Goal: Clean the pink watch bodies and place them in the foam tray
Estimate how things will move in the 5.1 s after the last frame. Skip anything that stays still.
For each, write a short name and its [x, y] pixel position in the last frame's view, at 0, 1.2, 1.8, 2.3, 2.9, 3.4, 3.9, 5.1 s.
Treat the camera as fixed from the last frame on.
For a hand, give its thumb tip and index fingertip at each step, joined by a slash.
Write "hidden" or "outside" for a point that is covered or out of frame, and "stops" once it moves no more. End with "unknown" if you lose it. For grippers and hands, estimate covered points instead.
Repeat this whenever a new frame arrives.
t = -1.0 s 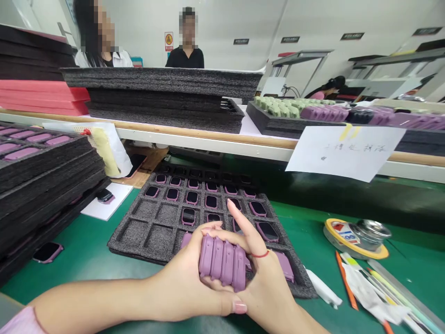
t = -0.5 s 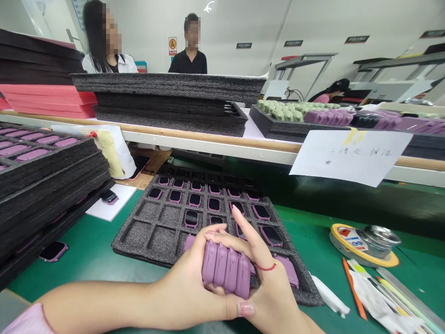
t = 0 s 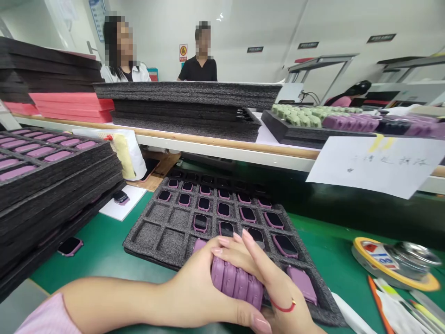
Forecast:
stack of pink watch bodies: [235, 281] [223, 269] [221, 272] [219, 265] [173, 198] [182, 221] [192, 249] [193, 257]
pink watch body: [255, 293] [242, 277] [242, 282] [240, 283] [193, 250] [179, 244] [161, 237] [161, 237]
pink watch body: hidden hidden hidden hidden [178, 196] [192, 216] [207, 248] [207, 257]
left hand: outside/[258, 257] [226, 252]/[252, 263] [224, 256]/[251, 266] [238, 264]/[243, 256] [180, 184]/[182, 188] [186, 192]/[198, 209] [202, 216]/[220, 244] [206, 224]/[217, 250]
right hand: [223, 301]/[243, 234] [283, 252]/[281, 265] unknown

